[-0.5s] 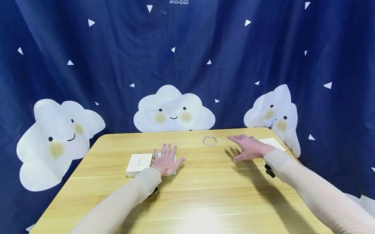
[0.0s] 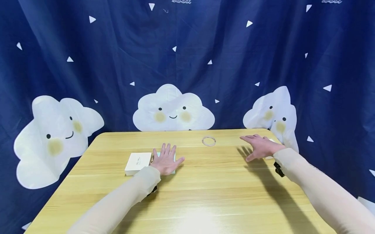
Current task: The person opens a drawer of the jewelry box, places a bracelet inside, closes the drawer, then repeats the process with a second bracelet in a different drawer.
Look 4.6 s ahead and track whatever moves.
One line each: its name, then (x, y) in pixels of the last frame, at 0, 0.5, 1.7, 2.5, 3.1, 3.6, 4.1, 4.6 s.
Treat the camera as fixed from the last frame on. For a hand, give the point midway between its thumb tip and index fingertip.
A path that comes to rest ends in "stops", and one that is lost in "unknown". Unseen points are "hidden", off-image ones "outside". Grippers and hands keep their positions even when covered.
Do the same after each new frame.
white jewelry box with sliding pink drawer: (272, 148) (272, 148) (267, 149) (267, 150) (268, 150) (265, 149) (258, 147) (254, 147)
right hand: (243, 149) (254, 149) (265, 149) (266, 148) (266, 149) (263, 148) (254, 146) (249, 147)

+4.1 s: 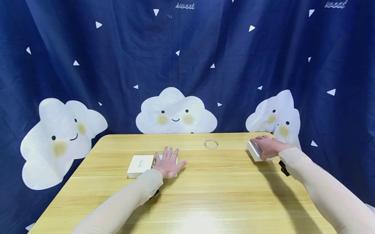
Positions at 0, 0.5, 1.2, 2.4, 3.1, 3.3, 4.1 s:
white jewelry box with sliding pink drawer: (261, 151) (257, 151) (247, 153) (231, 156) (221, 158) (218, 158) (206, 159)
right hand: (257, 150) (252, 150) (242, 153) (225, 157) (215, 159) (211, 159) (200, 160)

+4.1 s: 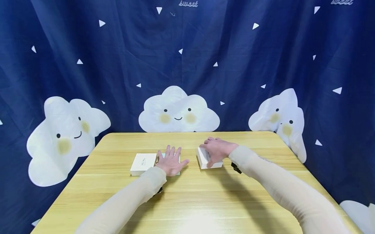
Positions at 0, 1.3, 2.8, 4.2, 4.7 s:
white jewelry box with sliding pink drawer: (209, 158) (200, 161) stops
right hand: (202, 159) (192, 163) (203, 158) (212, 162) (211, 160)

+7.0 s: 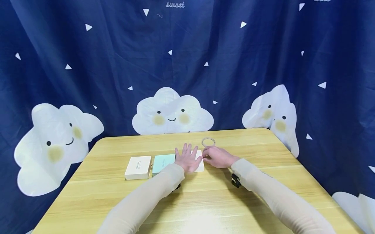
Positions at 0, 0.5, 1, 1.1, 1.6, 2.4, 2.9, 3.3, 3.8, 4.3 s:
right hand: (202, 160) (204, 160) (206, 161) (207, 161) (208, 161) (213, 160) (216, 160) (217, 160) (218, 160) (215, 152)

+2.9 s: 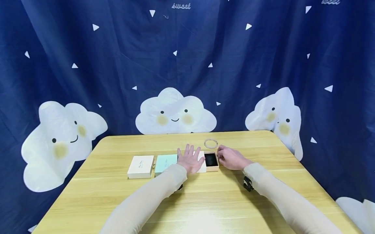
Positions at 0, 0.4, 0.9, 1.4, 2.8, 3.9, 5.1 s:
right hand: (219, 161) (220, 161) (220, 161) (217, 153) (209, 144) stops

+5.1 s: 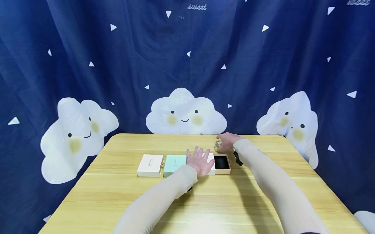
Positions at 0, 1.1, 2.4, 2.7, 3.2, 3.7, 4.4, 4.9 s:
silver bangle bracelet: (220, 146) (224, 151) (222, 160) stops
right hand: (217, 144) (221, 151) (218, 159) (217, 159) (215, 160) (216, 160) (223, 162) (224, 162)

